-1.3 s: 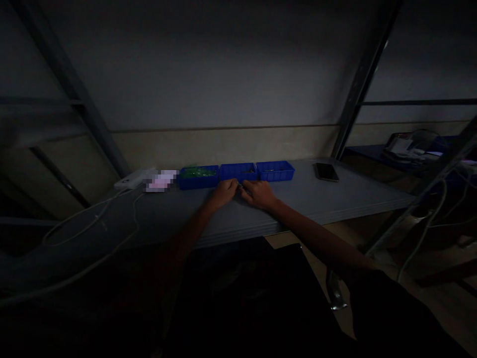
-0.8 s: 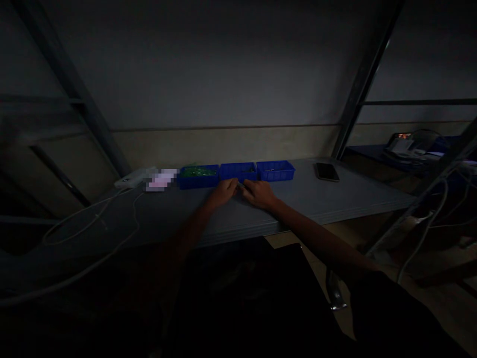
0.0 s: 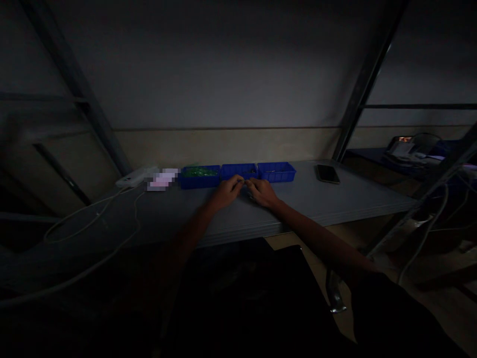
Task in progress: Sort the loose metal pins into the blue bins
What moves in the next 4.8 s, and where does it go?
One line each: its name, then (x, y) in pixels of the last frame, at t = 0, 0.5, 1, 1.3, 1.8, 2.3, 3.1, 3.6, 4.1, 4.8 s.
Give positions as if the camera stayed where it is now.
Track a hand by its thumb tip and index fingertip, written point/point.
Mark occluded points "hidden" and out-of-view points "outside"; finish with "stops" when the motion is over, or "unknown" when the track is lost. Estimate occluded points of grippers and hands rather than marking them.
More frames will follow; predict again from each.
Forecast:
small metal pin: hidden hidden hidden hidden hidden (250, 200) (248, 189) stops
left hand: (243, 183)/(245, 183) (242, 182)/(243, 183) (242, 182)/(243, 181) (243, 185)/(244, 183) (241, 182)/(243, 185) (245, 198)/(248, 196) (247, 192)/(248, 190) stops
right hand: (246, 182)/(248, 190) (245, 185)/(246, 181) (245, 183)/(247, 183) (245, 183)/(247, 185) (247, 183)/(248, 179) (253, 181)/(255, 180) (249, 191)/(250, 194) stops

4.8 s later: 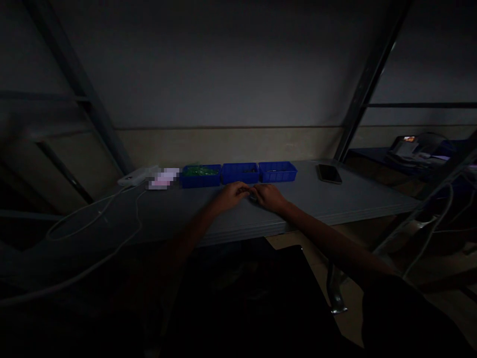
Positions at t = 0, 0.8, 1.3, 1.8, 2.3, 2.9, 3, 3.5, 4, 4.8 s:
small metal pin: (252, 189) (251, 189) (250, 190) (250, 188) (251, 188) (250, 186) (256, 175) hidden hidden hidden
small metal pin: hidden hidden hidden hidden hidden hidden (253, 200) (249, 196) (250, 189) (251, 186)
right hand: (251, 192)/(253, 194) (251, 191)/(252, 195) (251, 192)/(252, 196) (250, 193)/(251, 191) (251, 194)/(255, 198) (251, 187)/(256, 190) (254, 177)/(259, 180) (261, 185)/(263, 183) (252, 196)/(250, 192) (253, 191)/(252, 192)

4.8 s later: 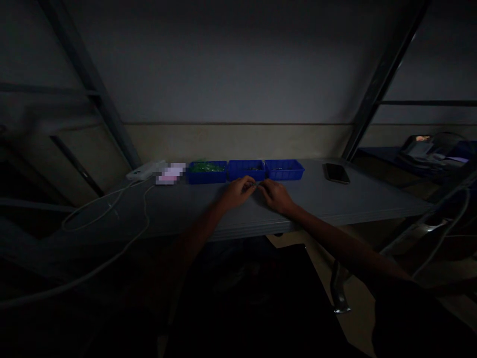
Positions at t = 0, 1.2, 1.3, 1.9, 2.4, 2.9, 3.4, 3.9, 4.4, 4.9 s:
small metal pin: (258, 184) (257, 187) (256, 186) (257, 189) (265, 181) (269, 180) (266, 184) stops
left hand: (254, 187)/(255, 186) (254, 187)/(255, 184) (254, 189)/(254, 184) (254, 185)/(253, 195) (261, 183)/(262, 185) (265, 182)/(266, 186) (264, 186)/(265, 184) (260, 181)/(260, 187) (261, 185)/(264, 182) (260, 180)/(260, 187)
right hand: (259, 188)/(259, 189) (259, 188)/(258, 190) (260, 187)/(259, 191) (259, 190)/(260, 194) (264, 184)/(264, 185) (270, 183)/(269, 187) (268, 183)/(269, 188) (265, 187)/(266, 185) (266, 186)/(266, 190) (265, 187)/(266, 184)

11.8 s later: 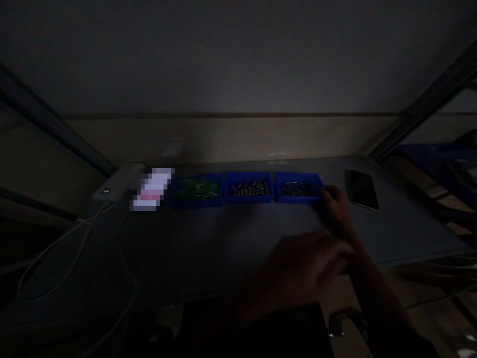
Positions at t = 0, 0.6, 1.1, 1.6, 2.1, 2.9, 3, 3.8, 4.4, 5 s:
blue plastic bin for thin pins: (300, 188) (303, 196) (311, 181) (302, 183) (302, 186) (320, 187) (323, 186) (316, 176) (311, 169) (311, 169)
blue bin of metal sleeves: (248, 188) (248, 195) (243, 201) (242, 200) (244, 203) (239, 201) stops
pile of thin metal pins: (297, 188) (299, 195) (304, 184) (292, 189) (294, 193) (286, 199) (286, 199) (300, 205) (304, 221) (297, 207)
left hand: (317, 236)/(324, 228) (268, 220)/(262, 213) (242, 228)/(242, 220) (245, 225)/(243, 220) (246, 226)/(239, 226) (303, 226)/(295, 208) (301, 219)/(293, 203) (304, 202)/(298, 190) (305, 199)/(306, 193) (295, 186)/(290, 178)
right hand: (321, 187)/(320, 190) (318, 192)/(323, 199) (329, 191)/(334, 201) (318, 197)/(322, 196) (308, 204)/(323, 192) (331, 194)/(343, 192) (334, 192)/(345, 190) unknown

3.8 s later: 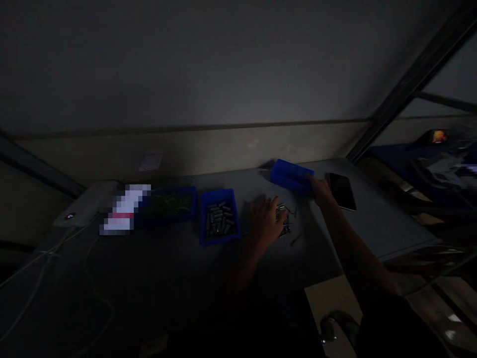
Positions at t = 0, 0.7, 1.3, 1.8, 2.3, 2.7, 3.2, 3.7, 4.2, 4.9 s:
blue bin of metal sleeves: (219, 217) (219, 217) (219, 217) (219, 217) (219, 217) (219, 217) (219, 217) (219, 217) (220, 216) (219, 204)
pile of thin metal pins: (280, 216) (285, 232) (278, 218) (270, 217) (278, 218) (279, 215) (281, 212) (283, 210) stops
left hand: (285, 212)/(279, 200) (286, 209)/(287, 203) (275, 196)/(272, 188) (262, 199)/(261, 194) (276, 205)/(279, 201) (286, 206)/(279, 192) (285, 200)/(278, 192) (230, 263)/(236, 252) (222, 242)/(218, 237) (211, 221)/(201, 208)

